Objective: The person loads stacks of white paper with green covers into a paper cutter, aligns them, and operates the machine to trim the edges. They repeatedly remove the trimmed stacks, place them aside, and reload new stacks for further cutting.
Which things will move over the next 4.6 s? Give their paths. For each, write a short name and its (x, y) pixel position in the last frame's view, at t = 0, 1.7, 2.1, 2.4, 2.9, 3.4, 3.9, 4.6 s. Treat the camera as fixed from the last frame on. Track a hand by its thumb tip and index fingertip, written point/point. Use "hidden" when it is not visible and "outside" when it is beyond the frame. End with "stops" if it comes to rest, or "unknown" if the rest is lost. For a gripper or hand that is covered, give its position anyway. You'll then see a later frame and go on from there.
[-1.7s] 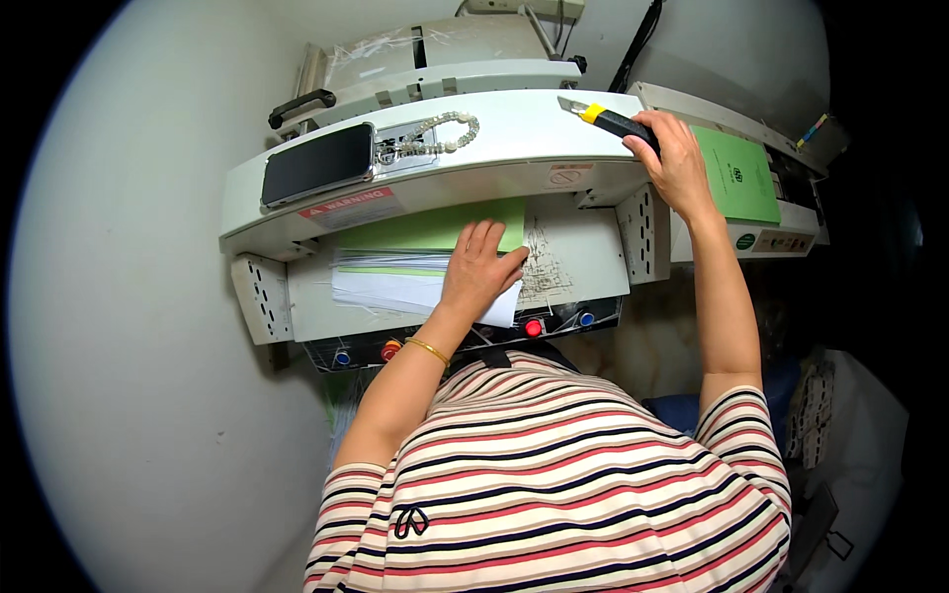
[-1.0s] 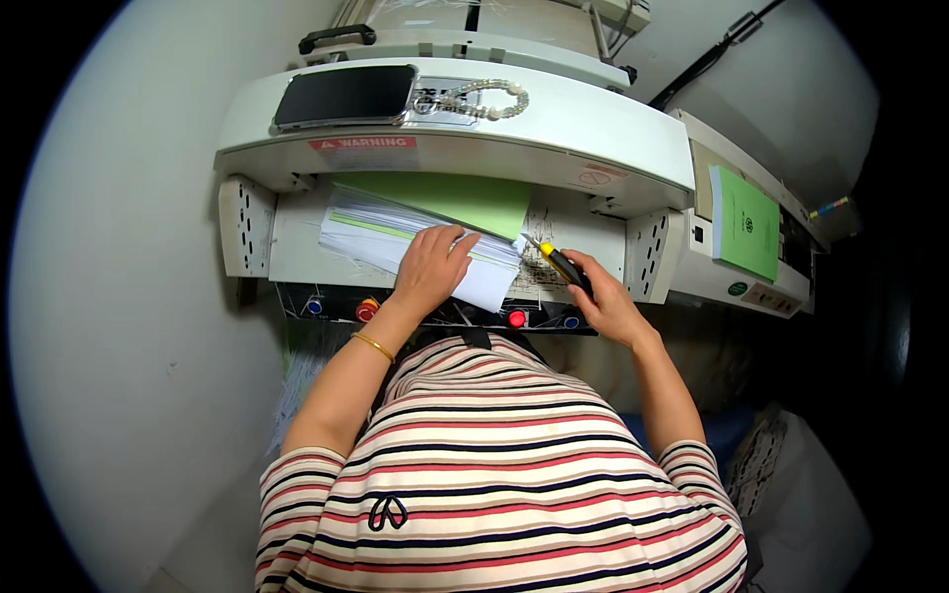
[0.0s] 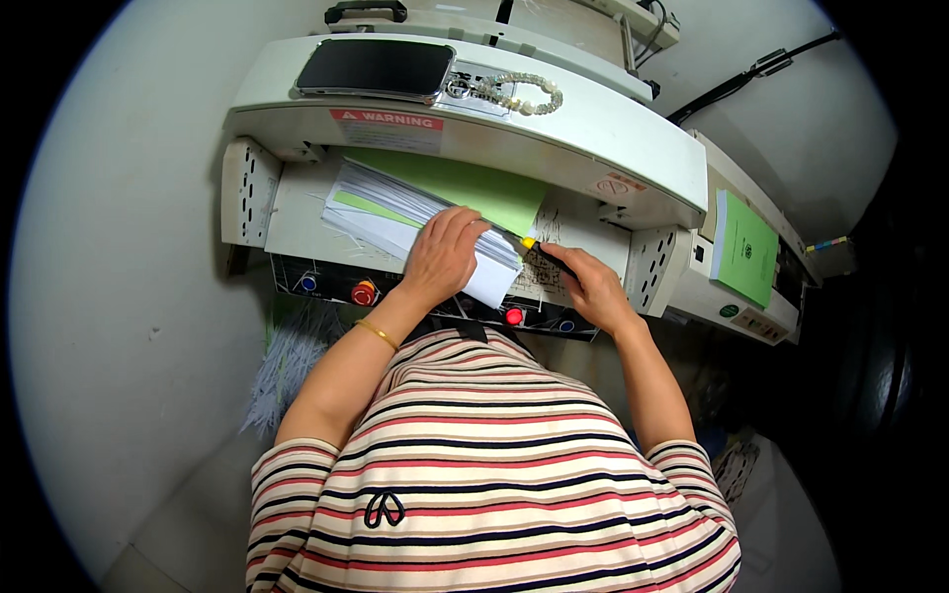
yellow and black utility knife: (552, 256) (660, 148) (676, 159) stops
bunch of trimmed paper strips: (408, 209) (413, 212) (417, 213) (415, 211) (423, 208) (422, 209) (427, 213) (426, 225)
left hand: (470, 248)/(489, 226) (432, 232)/(437, 203) (452, 237)/(457, 210) (454, 236)/(456, 211) (462, 244)/(461, 212) (466, 237)/(473, 209) (471, 238)/(471, 224) (435, 217)/(435, 206)
right hand: (569, 276)/(548, 248) (670, 175)/(670, 142) (544, 206)/(551, 217) (524, 199)/(529, 200) (521, 207)/(526, 196) (505, 256)/(509, 237) (510, 241)/(512, 227) (525, 219)/(528, 207)

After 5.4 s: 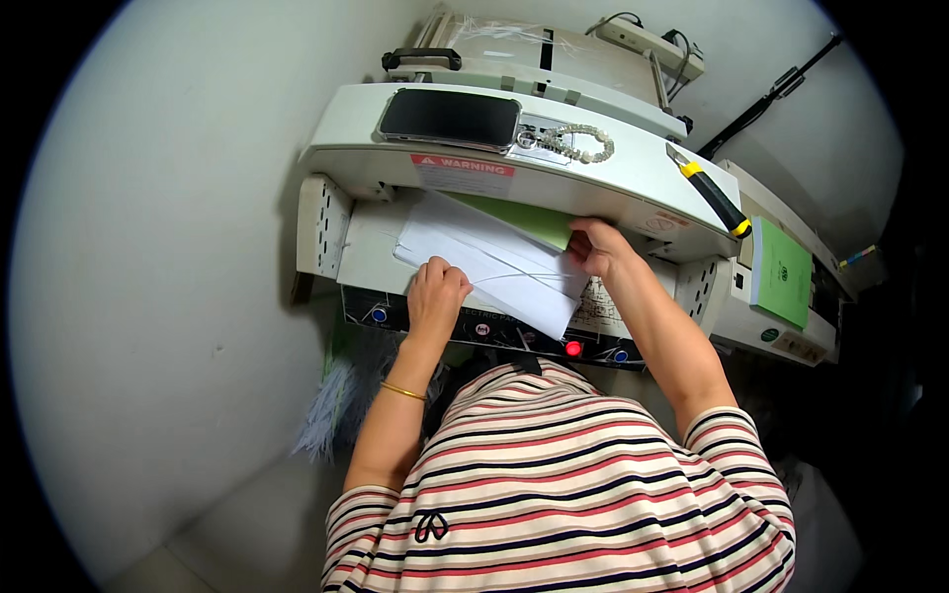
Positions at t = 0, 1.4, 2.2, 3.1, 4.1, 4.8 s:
green-covered booklet: (512, 218) (631, 402) (648, 558) outside (639, 521) (750, 524)
left hand: (466, 289)/(460, 281) (515, 305)/(518, 275) (609, 466)/(592, 465) (700, 531)/(697, 524) (560, 428)/(562, 418) (730, 378)/(743, 365)
right hand: (567, 224)/(567, 221) (591, 423)/(591, 389) (605, 545)/(610, 541) (625, 586)/(633, 565) (619, 495)/(614, 492) (766, 339)/(755, 330)

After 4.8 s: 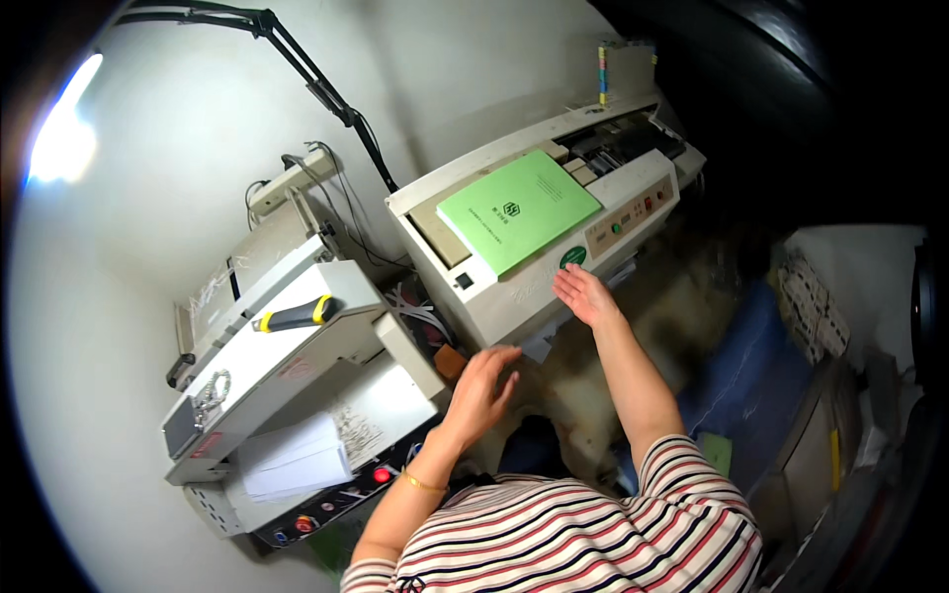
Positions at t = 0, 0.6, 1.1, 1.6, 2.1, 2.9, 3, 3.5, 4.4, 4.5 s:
green-covered booklet: (519, 208) (516, 203) (526, 213) (380, 470) (344, 503) (290, 431) (290, 426) (271, 428) (237, 346) (236, 346)
stack of white paper sheets: (294, 457) (294, 457) (294, 457) (294, 457) (294, 457) (305, 474) (300, 471) (298, 456) (306, 426) (307, 425)
left hand: (516, 376)/(518, 351) (527, 243)/(523, 221) (507, 188)/(483, 204) (283, 479)/(316, 461) (329, 477)/(307, 460) (347, 465)/(341, 458) (335, 464)/(329, 456) (321, 457)/(311, 443) (315, 432)/(303, 415) (318, 434)/(299, 415)
right hand: (575, 266)/(565, 269) (556, 230)/(554, 235) (573, 231)/(544, 229) (444, 391)/(420, 393) (382, 488)/(378, 478) (310, 424)/(312, 421) (306, 417)/(307, 416) (301, 433)/(297, 424) (300, 415)/(301, 396) (311, 406)/(313, 387)

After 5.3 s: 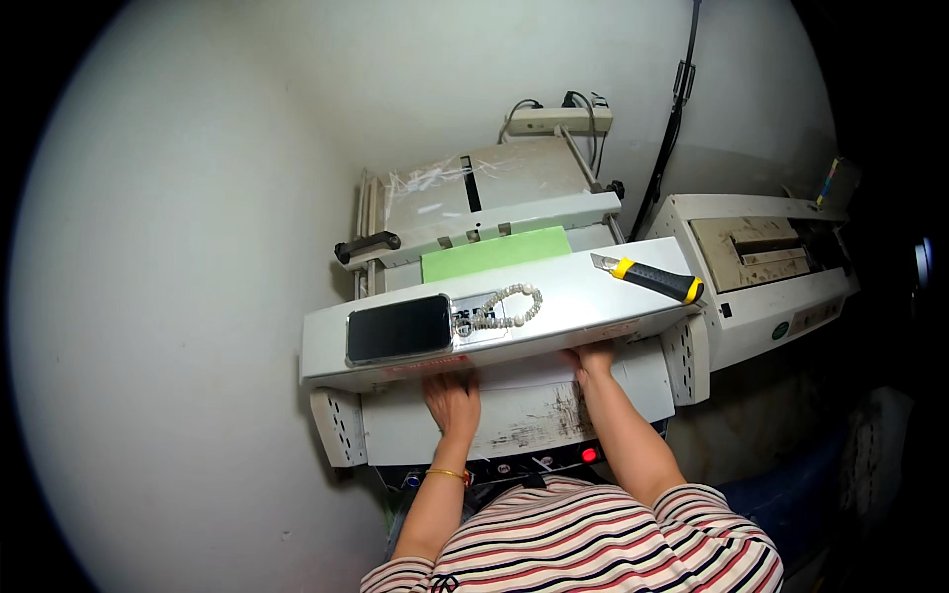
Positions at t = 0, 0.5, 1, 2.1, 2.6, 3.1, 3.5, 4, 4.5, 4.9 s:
left hand: (475, 377)/(440, 359) (448, 437)/(416, 418) (444, 493)/(416, 478) (452, 487)/(417, 473) (453, 488)/(420, 473) (454, 490)/(420, 474) (452, 491)/(418, 474) (451, 492)/(418, 476) (448, 496)/(414, 478) (443, 438)/(419, 419)
right hand: (579, 323)/(579, 317) (627, 371)/(624, 360) (650, 428)/(675, 395) unknown

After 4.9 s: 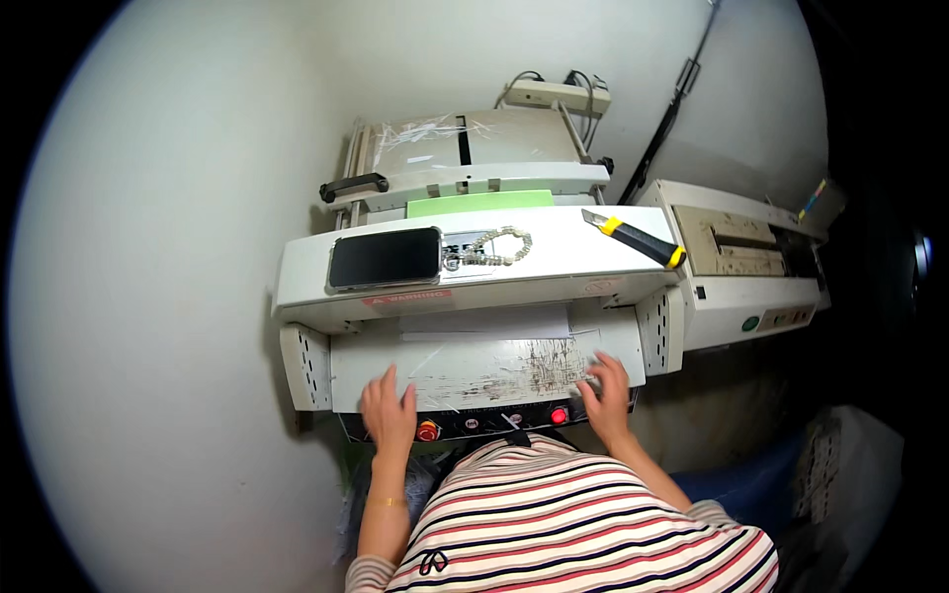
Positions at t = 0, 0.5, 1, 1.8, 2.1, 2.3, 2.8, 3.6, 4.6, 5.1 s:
yellow and black utility knife: (636, 239) (636, 239) (636, 239) (636, 239) (636, 239) (636, 239) (629, 243) (590, 348) (593, 344) (595, 343)
green-covered booklet: (480, 203) (482, 206) (487, 334) (478, 328) stops
stack of white paper sheets: (486, 323) (487, 330) (479, 396) (470, 397) stops
left hand: (412, 389)/(390, 367) (436, 341)/(405, 302) (422, 393)/(390, 357) (492, 383)/(490, 361) (497, 382)/(497, 361) (513, 380)/(512, 359) (521, 364)/(530, 351) (513, 362)/(525, 341) stops
right hand: (579, 384)/(596, 368) (538, 324)/(555, 320) (546, 392)/(562, 387) (549, 381)/(565, 343) (562, 362)/(567, 347) (619, 301)/(629, 280) (640, 266)/(636, 232) (610, 355)/(592, 338) (620, 353)/(584, 335) (620, 349)/(589, 335)

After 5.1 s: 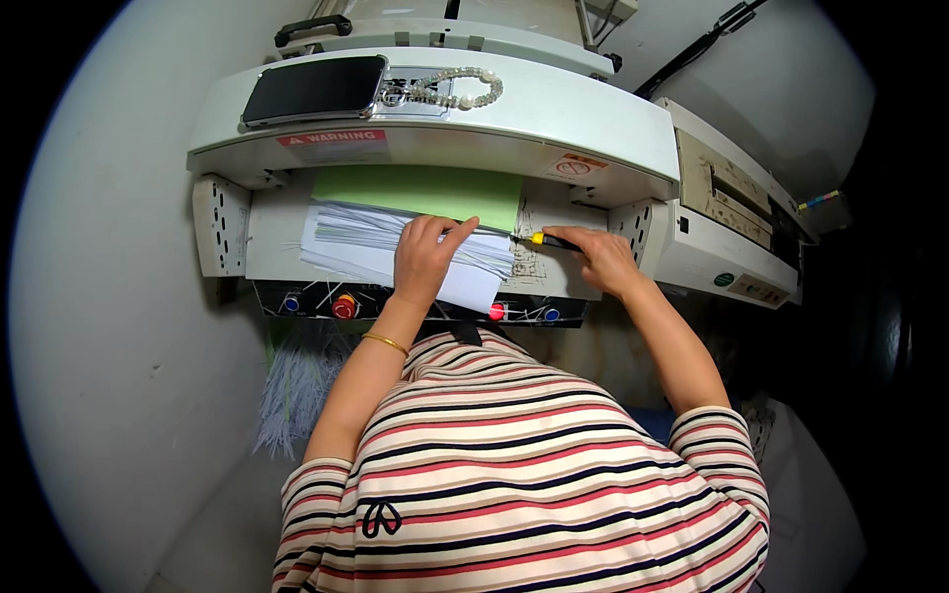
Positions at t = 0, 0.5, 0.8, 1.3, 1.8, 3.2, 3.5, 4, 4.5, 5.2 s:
yellow and black utility knife: (556, 240) (619, 223) (568, 218) (544, 243) (542, 240) (638, 147) (609, 103) (617, 119) stops
left hand: (451, 243)/(472, 219) (446, 250)/(462, 234) (453, 251)/(465, 234) (457, 248)/(465, 239) (456, 248)/(461, 239) (452, 275)/(459, 240) (449, 257)/(458, 234) (435, 242)/(448, 232) (431, 246)/(442, 233) (433, 255)/(450, 245)
right hand: (583, 256)/(550, 229) (635, 239)/(618, 201) (593, 234)/(575, 204) (561, 258)/(548, 236) (566, 258)/(551, 237) (641, 175)/(645, 140) (620, 123)/(622, 92) (540, 259)/(541, 246) (492, 272)/(503, 246) (494, 267)/(492, 258)

